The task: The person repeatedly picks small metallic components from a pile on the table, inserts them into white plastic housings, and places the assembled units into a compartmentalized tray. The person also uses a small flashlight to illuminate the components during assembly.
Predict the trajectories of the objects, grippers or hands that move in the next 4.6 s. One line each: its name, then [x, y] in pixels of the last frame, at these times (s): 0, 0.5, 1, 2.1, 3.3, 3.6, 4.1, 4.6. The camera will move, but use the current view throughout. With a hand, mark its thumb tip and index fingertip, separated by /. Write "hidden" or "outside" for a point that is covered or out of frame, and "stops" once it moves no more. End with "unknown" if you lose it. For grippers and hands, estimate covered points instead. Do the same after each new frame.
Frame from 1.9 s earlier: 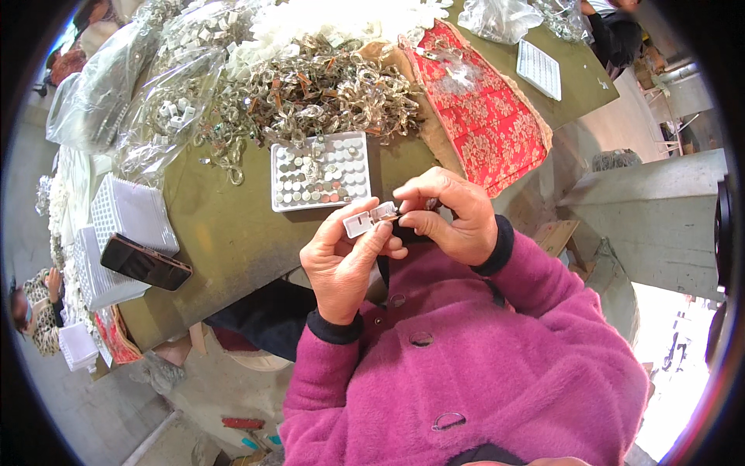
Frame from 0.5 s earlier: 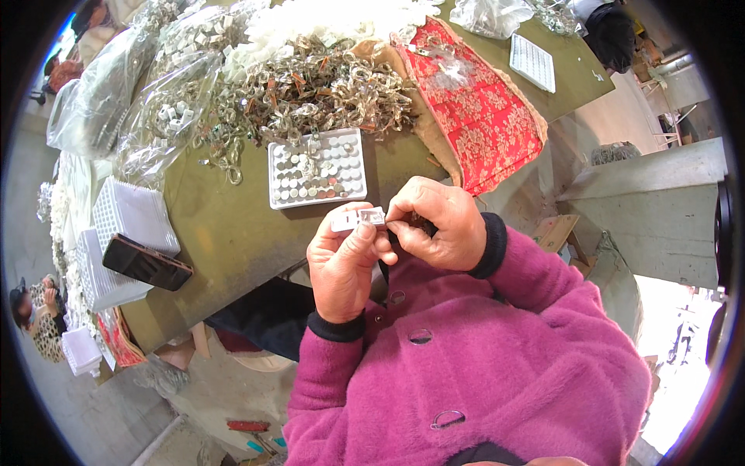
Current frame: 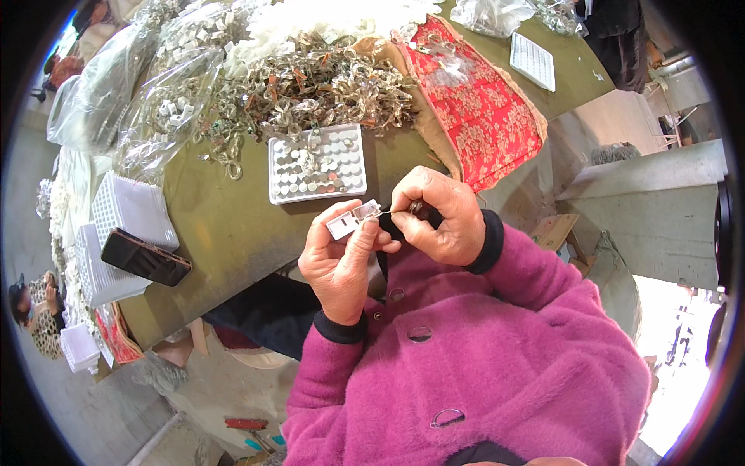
white plastic battery housing: [354, 219] [357, 220] [358, 221] [353, 222] [376, 258] [368, 257] [381, 269] [386, 278]
coiled LED wire string: [417, 209] [420, 215] [416, 210] [394, 232] [393, 266] [389, 268] hidden hidden
left hand: [369, 222]/[354, 200] [371, 223]/[360, 203] [365, 224]/[358, 203] [355, 231]/[356, 208] [384, 271]/[388, 256] [380, 271]/[380, 257] [396, 281]/[392, 263] [395, 293]/[391, 280]
right hand: [402, 215]/[402, 207] [398, 218]/[395, 211] [397, 218]/[396, 213] [383, 214]/[383, 224] [350, 154]/[351, 141] [341, 142]/[343, 128] [396, 278]/[394, 276] [391, 282]/[401, 284]

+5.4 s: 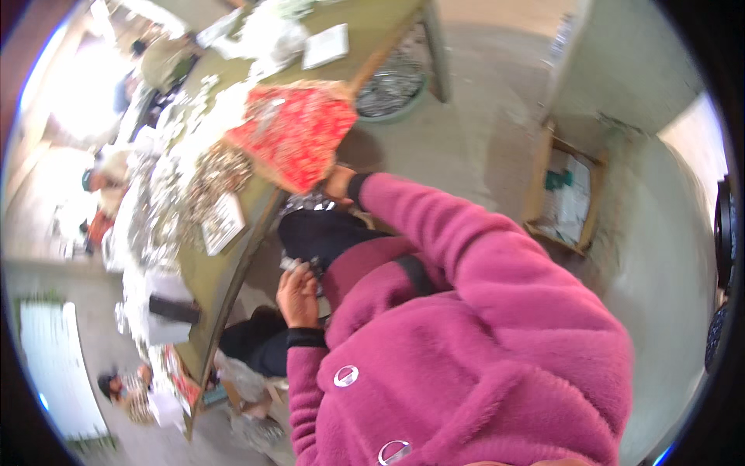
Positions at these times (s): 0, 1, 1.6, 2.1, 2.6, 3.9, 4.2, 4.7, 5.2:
white plastic battery housing: [290, 266] [294, 262] [249, 275] [242, 269] [266, 258] [249, 238] [256, 233] [273, 229] [272, 228]
coiled LED wire string: hidden [317, 264] [268, 275] [263, 272] hidden hidden hidden hidden hidden
left hand: [298, 269]/[296, 261] [303, 264]/[302, 260] [258, 280]/[255, 270] [260, 277]/[253, 262] [281, 269]/[276, 259] [262, 247]/[262, 238] [266, 245]/[270, 238] [279, 237]/[282, 233] [278, 229]/[280, 223]
right hand: [325, 201]/[333, 201] [242, 206]/[245, 199] [246, 269]/[242, 262] [255, 270]/[245, 264] [279, 260]/[267, 259] [259, 246]/[254, 238] [269, 242]/[260, 232] [283, 238]/[283, 227] [276, 228]/[291, 246]

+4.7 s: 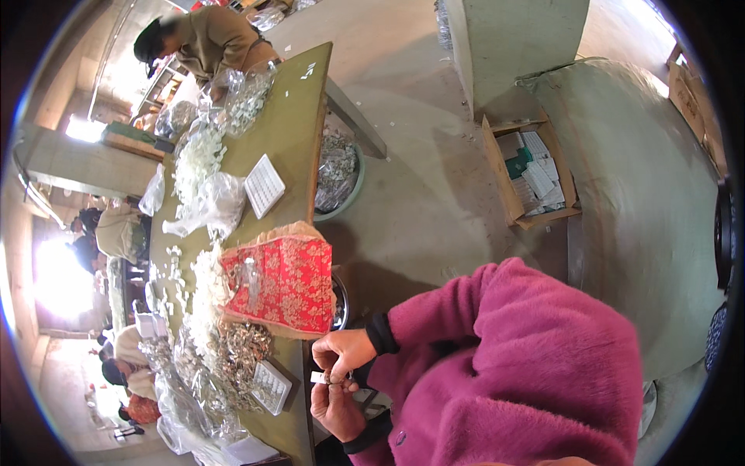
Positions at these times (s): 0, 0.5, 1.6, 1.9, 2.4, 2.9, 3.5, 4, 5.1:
white plastic battery housing: [321, 377] [320, 378] [358, 373] [357, 377] [355, 384] [349, 376] [346, 375] [346, 366] [329, 376]
coiled LED wire string: hidden hidden [387, 362] [383, 362] [359, 367] [362, 365] [364, 370] [365, 376] [341, 401]
left hand: [331, 382]/[330, 377] [325, 376]/[323, 369] [367, 377]/[355, 372] [363, 372]/[351, 368] [356, 386]/[351, 384] [350, 380]/[343, 374] [347, 379]/[341, 372] [344, 370]/[338, 363] [326, 382]/[321, 370]
right hand: [333, 380]/[327, 370] [323, 376]/[343, 381] [360, 372]/[370, 372] [357, 370]/[368, 370] [317, 328]/[318, 325] [333, 334]/[330, 328] [268, 289]/[266, 283] [265, 277]/[267, 274] [324, 375]/[318, 372]

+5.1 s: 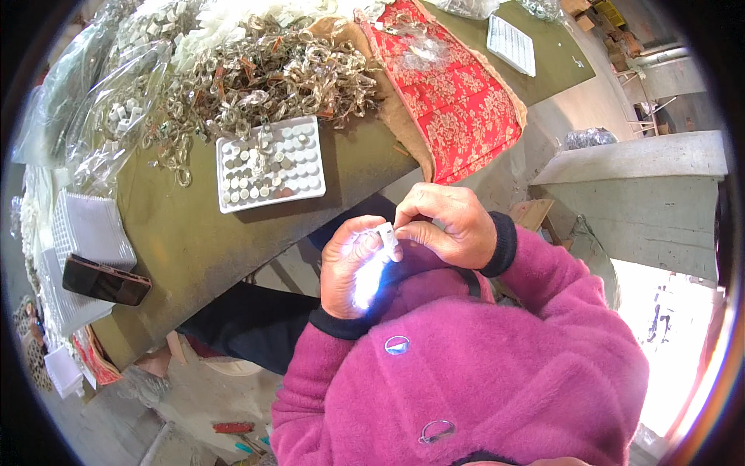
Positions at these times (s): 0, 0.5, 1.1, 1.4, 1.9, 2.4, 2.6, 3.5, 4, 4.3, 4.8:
white plastic battery housing: [388, 238] [380, 234] [272, 224] hidden hidden hidden hidden hidden hidden hidden hidden
coiled LED wire string: [368, 280] [364, 277] [320, 270] hidden hidden hidden hidden hidden hidden hidden hidden
coiled LED wire string: [183, 171] [183, 171] [183, 171] [183, 171] [200, 182] [197, 176] [243, 236] [370, 217] [428, 224] [448, 232] [472, 121]
left hand: [374, 240]/[378, 219] [367, 235]/[376, 219] [260, 236]/[253, 197] [131, 154]/[126, 150] [185, 197]/[174, 193] [176, 211]/[171, 208] [200, 254]/[195, 248] [344, 229]/[359, 211] [399, 232]/[410, 224] [424, 234]/[431, 226] [421, 210]/[419, 200]
right hand: [403, 235]/[403, 225] [400, 226]/[398, 221] [378, 190]/[374, 179] [374, 191]/[373, 183] [371, 195]/[370, 186] [332, 240]/[330, 226] [305, 262]/[286, 230] [370, 214]/[362, 206] [422, 230]/[418, 224] [432, 234]/[417, 219] [470, 121]/[463, 118]

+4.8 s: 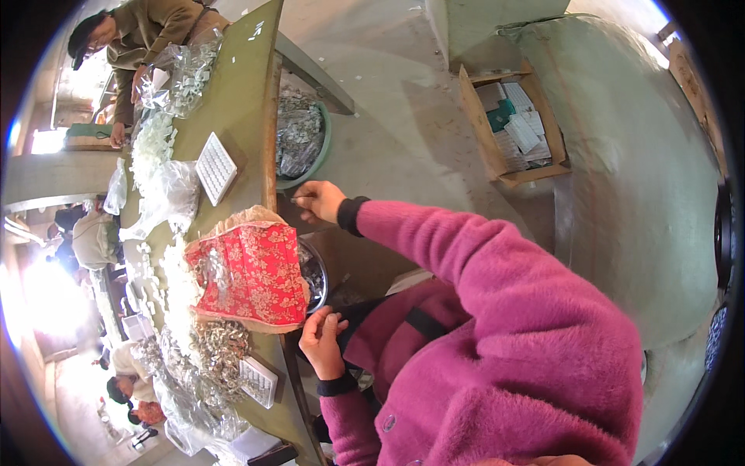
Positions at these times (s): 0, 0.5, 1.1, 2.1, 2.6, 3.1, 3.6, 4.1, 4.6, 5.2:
coiled LED wire string: [297, 202] [320, 197] [240, 339] hidden hidden hidden hidden hidden hidden hidden
white plastic battery housing: hidden hidden hidden [271, 386] [282, 400] stops
left hand: [330, 315]/[327, 307] [287, 362]/[283, 355] [205, 289]/[202, 286] [282, 372]/[265, 374] [292, 388]/[276, 393] [294, 391]/[278, 393] [291, 394]/[280, 388] [285, 396]/[280, 391] [288, 394]/[278, 385] [289, 391]/[279, 385]
right hand: [299, 199]/[298, 200] [325, 198]/[322, 194] [255, 331]/[247, 328] [271, 383]/[259, 385] [280, 395]/[271, 397] [284, 395]/[276, 396] [287, 393]/[276, 395] stops

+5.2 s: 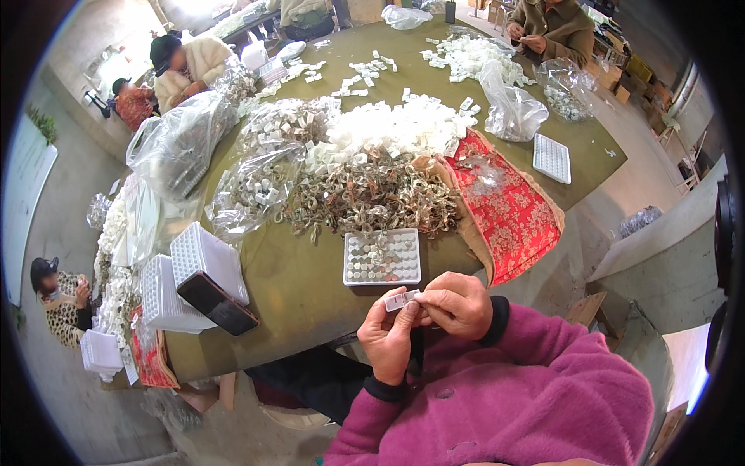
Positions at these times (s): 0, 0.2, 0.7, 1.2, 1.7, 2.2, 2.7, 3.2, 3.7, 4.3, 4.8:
coiled LED wire string: hidden hidden hidden hidden [454, 332] [434, 313] [417, 322] [424, 312] [423, 326] stops
white plastic battery housing: [402, 301] [403, 302] [399, 305] [415, 311] [404, 315] [389, 308] [386, 310] [391, 297] [391, 300] [390, 301] [384, 305]
left hand: [410, 304]/[403, 288] [412, 306]/[405, 290] [408, 307]/[404, 293] [420, 312]/[413, 298] [411, 318]/[407, 303] [397, 309]/[397, 297] [396, 313]/[391, 299] [405, 306]/[396, 292] [400, 310]/[398, 298] [396, 311]/[395, 298] [395, 313]/[389, 301]
right hand: [427, 304]/[422, 296] [428, 306]/[423, 297] [430, 303]/[430, 297] [429, 305]/[431, 297] [425, 313]/[426, 316] [412, 250]/[414, 241] [411, 251]/[415, 242] [412, 285]/[411, 278] [408, 275]/[410, 269] [393, 264]/[391, 255] [399, 277]/[399, 270]

